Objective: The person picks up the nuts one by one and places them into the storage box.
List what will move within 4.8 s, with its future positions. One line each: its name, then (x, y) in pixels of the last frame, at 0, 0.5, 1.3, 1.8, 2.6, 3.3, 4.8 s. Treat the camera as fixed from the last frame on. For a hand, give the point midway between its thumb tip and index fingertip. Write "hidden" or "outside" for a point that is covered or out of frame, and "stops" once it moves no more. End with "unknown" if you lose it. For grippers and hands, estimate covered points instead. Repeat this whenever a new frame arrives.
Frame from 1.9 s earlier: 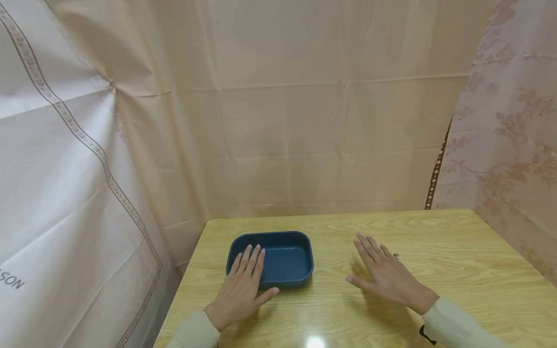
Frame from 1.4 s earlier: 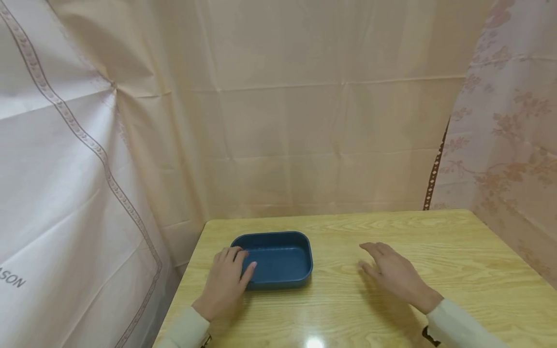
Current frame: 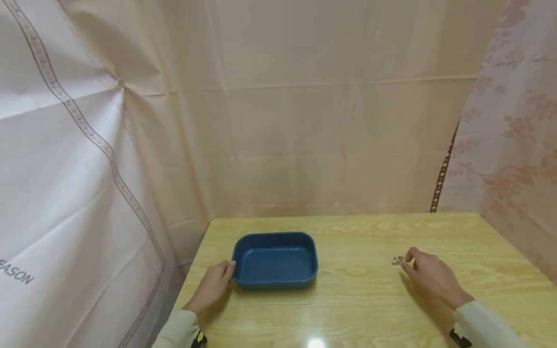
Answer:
right hand: (404, 265) (410, 264) (419, 259) (418, 260) (409, 257) (401, 261) (406, 265)

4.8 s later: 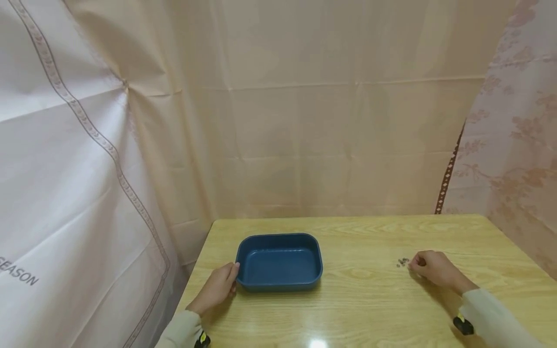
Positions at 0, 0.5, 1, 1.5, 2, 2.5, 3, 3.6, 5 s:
small metal nut: (410, 266) (410, 266) (407, 264) (399, 261) (391, 259) (384, 258) (375, 257) (369, 258) (349, 257)
right hand: (411, 268) (411, 267) (408, 266) (402, 264) (393, 261) (385, 259) (378, 258) (371, 259) (351, 258)

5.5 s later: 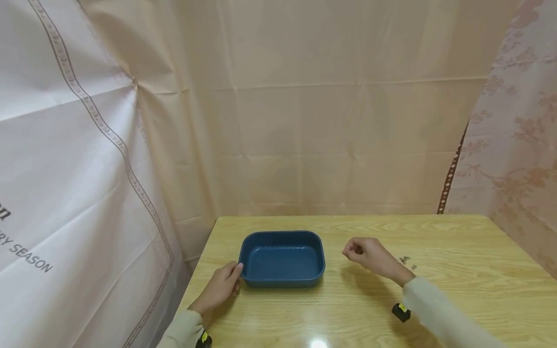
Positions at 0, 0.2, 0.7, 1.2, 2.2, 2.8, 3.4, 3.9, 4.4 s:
small metal nut: (343, 253) (340, 252) (328, 253) (319, 257) (306, 265) (306, 272) (303, 261) (301, 252) (301, 252)
right hand: (345, 254) (341, 253) (330, 254) (322, 258) (308, 267) (307, 273) (308, 276) (308, 272) (318, 262)

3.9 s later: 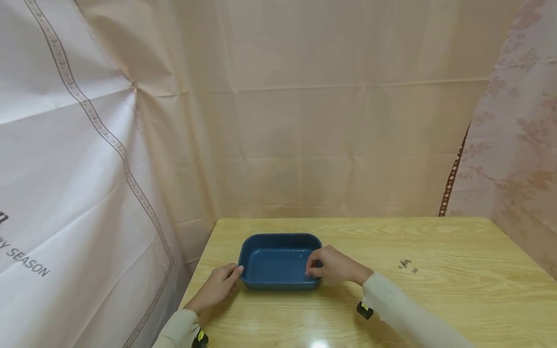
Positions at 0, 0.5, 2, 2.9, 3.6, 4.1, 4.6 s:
right hand: (308, 275) (318, 265) (383, 261) (412, 265) (428, 268) (429, 272) (417, 271)

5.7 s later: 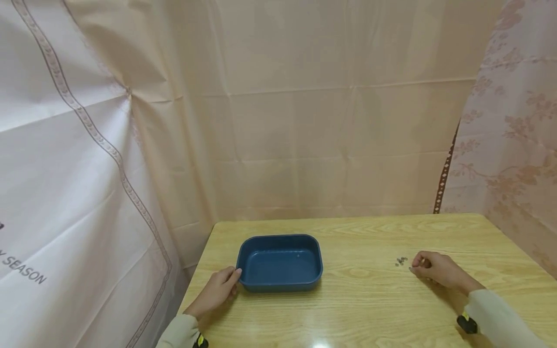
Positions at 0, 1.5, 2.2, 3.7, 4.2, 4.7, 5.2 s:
small metal nut: (411, 269) (417, 272) (419, 267) (403, 260) (397, 260) (392, 259) (385, 257)
right hand: (413, 270) (420, 271) (421, 267) (403, 261) (399, 262) (393, 259) (386, 258)

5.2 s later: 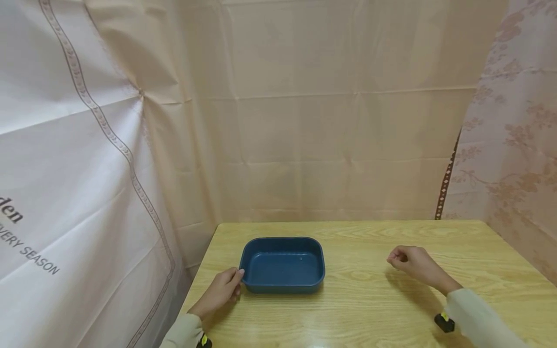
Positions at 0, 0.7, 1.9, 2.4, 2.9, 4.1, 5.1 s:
small metal nut: (387, 260) (376, 259) (358, 259) (351, 260) (346, 261) (324, 265) (309, 273)
right hand: (388, 261) (378, 258) (361, 259) (354, 259) (347, 261) (324, 265) (311, 274)

